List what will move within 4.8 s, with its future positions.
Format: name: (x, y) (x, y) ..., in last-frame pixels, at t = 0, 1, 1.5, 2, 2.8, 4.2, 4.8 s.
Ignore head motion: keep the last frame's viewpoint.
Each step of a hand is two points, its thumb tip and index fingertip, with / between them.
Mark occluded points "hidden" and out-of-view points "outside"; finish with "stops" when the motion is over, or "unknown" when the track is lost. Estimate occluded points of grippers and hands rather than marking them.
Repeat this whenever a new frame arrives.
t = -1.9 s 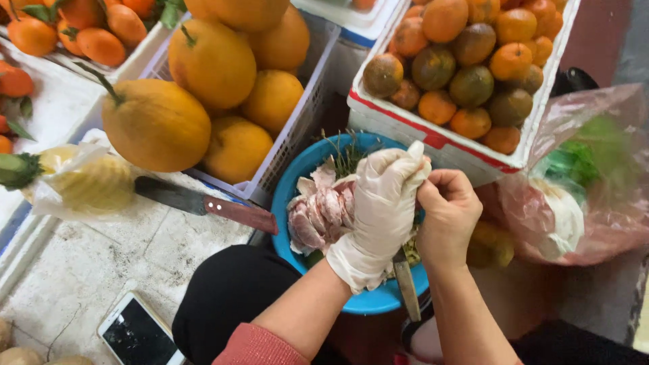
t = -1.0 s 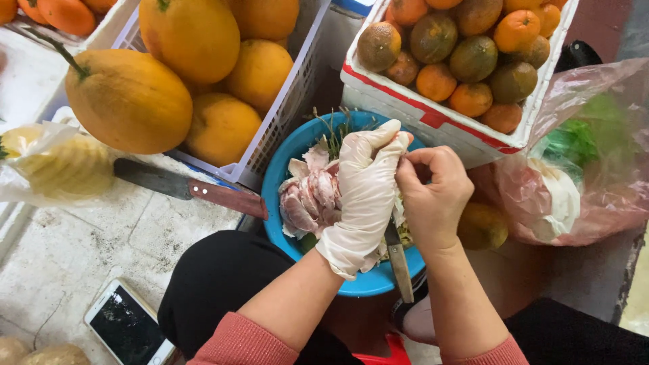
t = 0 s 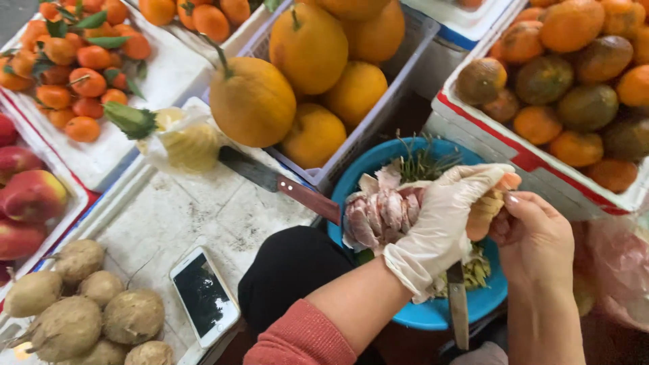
pink pomelo segment: (487, 207) (487, 204) (478, 204) (493, 202) (498, 202) (495, 199) (498, 196)
left hand: (500, 172)/(509, 174) (505, 165)/(502, 161) (492, 166)/(491, 164) (511, 171)/(507, 166) (524, 169)/(516, 163) (514, 169)/(511, 160) (517, 168)/(516, 159)
right hand: (508, 202)/(506, 204) (505, 199)/(507, 194) (502, 204)/(510, 201) (498, 207)/(499, 207) (505, 211)/(504, 212) (492, 216)/(493, 212) (492, 216)/(490, 214)

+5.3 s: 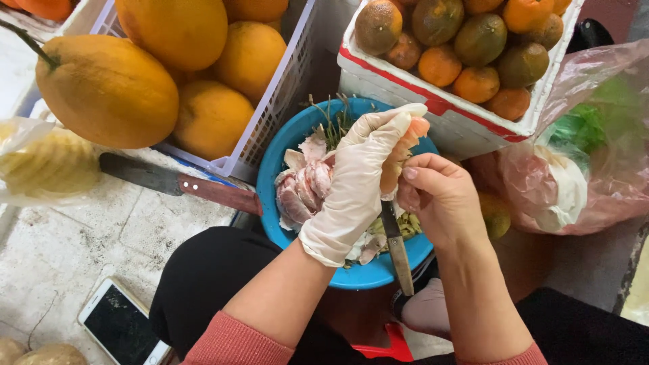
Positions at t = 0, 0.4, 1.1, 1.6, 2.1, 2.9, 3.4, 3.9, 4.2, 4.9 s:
pink pomelo segment: (400, 154) (401, 156) (412, 144) (408, 144) (384, 157) (407, 156) (403, 156) (398, 155) (397, 153) (384, 151)
left hand: (418, 118)/(412, 109) (411, 118)/(408, 114) (423, 125)/(416, 110) (412, 126)/(409, 116) (383, 118)/(383, 112) (416, 122)/(415, 110) (409, 116)/(413, 108) (402, 111)/(405, 107) (399, 110)/(402, 109) (349, 105)/(400, 97)
right hand: (404, 174)/(405, 171) (401, 179)/(404, 172) (396, 174)/(400, 171) (395, 170)/(398, 169) (409, 156)/(416, 165) (407, 181)/(407, 178) (404, 188)/(406, 181) (405, 183)/(406, 177) (403, 184)/(403, 176) (434, 188)/(420, 183)

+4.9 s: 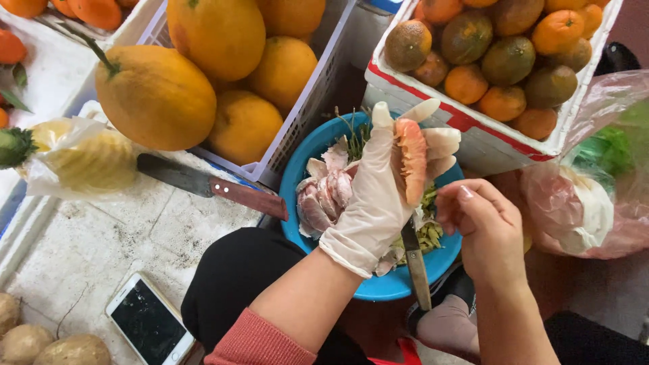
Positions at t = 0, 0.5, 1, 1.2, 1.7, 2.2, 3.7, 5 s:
pink pomelo segment: (412, 160) (413, 166) (401, 175) (387, 174) (367, 174) (368, 181) (364, 184) (414, 216)
small knife with brown wooden handle: (414, 258) (414, 258) (410, 260) (403, 261) (434, 262) (460, 309) (424, 279) (454, 282)
left hand: (380, 115)/(429, 109) (394, 110)/(432, 112) (380, 117)/(425, 112) (361, 120)/(402, 115) (343, 131)/(360, 126) (334, 141)/(369, 130) (342, 147)/(377, 131) (396, 165)/(414, 145)
right hand: (459, 198)/(445, 193) (418, 253)/(432, 229) (412, 266)/(424, 230) (405, 268)/(423, 235) (431, 270)/(440, 247) (446, 307)/(436, 272) (411, 292)/(428, 250) (441, 274)/(433, 204)

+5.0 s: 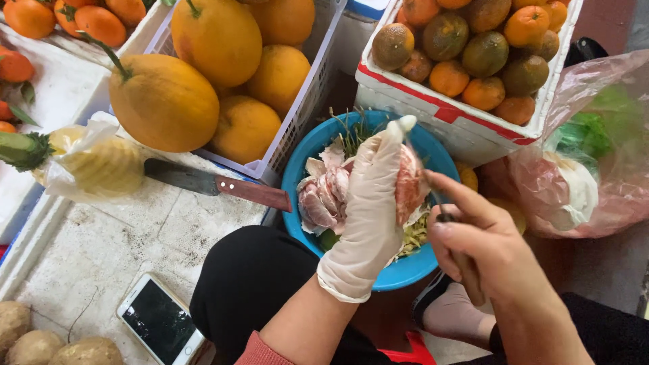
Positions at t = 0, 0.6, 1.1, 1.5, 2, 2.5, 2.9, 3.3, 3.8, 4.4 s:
pink pomelo segment: (409, 182) (390, 177) (384, 163) (389, 175) (394, 168) (400, 179) (403, 186) (414, 189) (398, 179) (398, 164)
small knife with brown wooden handle: (447, 223) (432, 225) (413, 222) (459, 212) (429, 230) (427, 209) (452, 204) (488, 197) (460, 219) (438, 235)
left hand: (389, 136)/(404, 120) (369, 123)/(391, 105) (367, 126)/(391, 105) (373, 123)/(398, 103) (374, 125)/(399, 106) (392, 128)/(416, 108) (410, 131)/(436, 112) (428, 142)/(445, 129) (407, 127)/(443, 110) (388, 121)/(412, 97)
right hand: (438, 236)/(426, 175) (432, 259)/(432, 186) (394, 247)/(404, 187) (446, 243)/(458, 162) (419, 253)/(431, 186) (406, 227)/(411, 164) (449, 227)/(429, 166) (509, 184)/(454, 150) (498, 226)/(490, 148) (426, 256)/(439, 190)

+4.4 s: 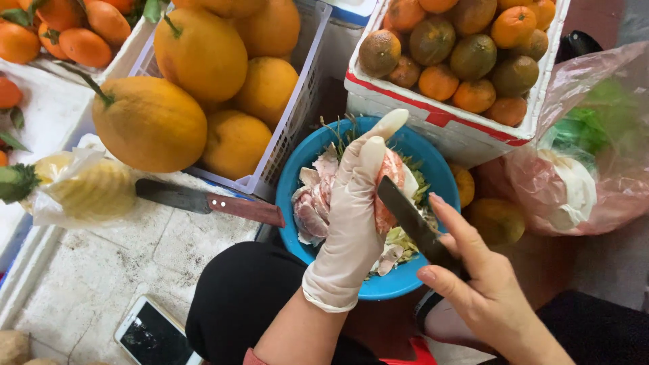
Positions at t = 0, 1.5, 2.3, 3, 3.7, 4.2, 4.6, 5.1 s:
pink pomelo segment: (389, 185) (414, 210) (407, 224) (415, 229) (419, 226) (415, 224) (425, 236) (409, 202)
small knife with brown wooden handle: (436, 250) (481, 223) (453, 225) (554, 174) (473, 239) (462, 222) (481, 224) (418, 255)
left hand: (376, 143)/(401, 115) (427, 163)/(461, 144) (426, 175)/(450, 160) (444, 182)/(454, 193) (446, 178)/(475, 153) (432, 182)/(453, 173) (445, 196)/(457, 199) (421, 159)/(427, 159)
right hand: (425, 273)/(435, 204) (495, 227)/(462, 169) (438, 252)/(437, 187) (542, 174)/(535, 120) (475, 259)/(446, 190) (452, 243)/(447, 190) (474, 206)/(466, 168) (401, 240)/(409, 224)

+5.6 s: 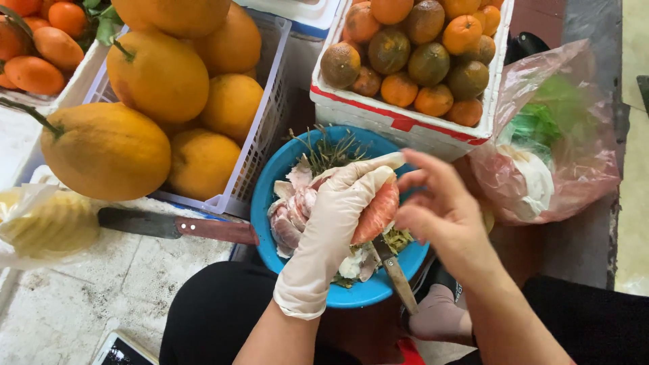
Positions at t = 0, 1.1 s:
left hand: (396, 169)/(396, 160) (367, 158)/(360, 124)
right hand: (398, 208)/(406, 159) (392, 216)/(390, 176)

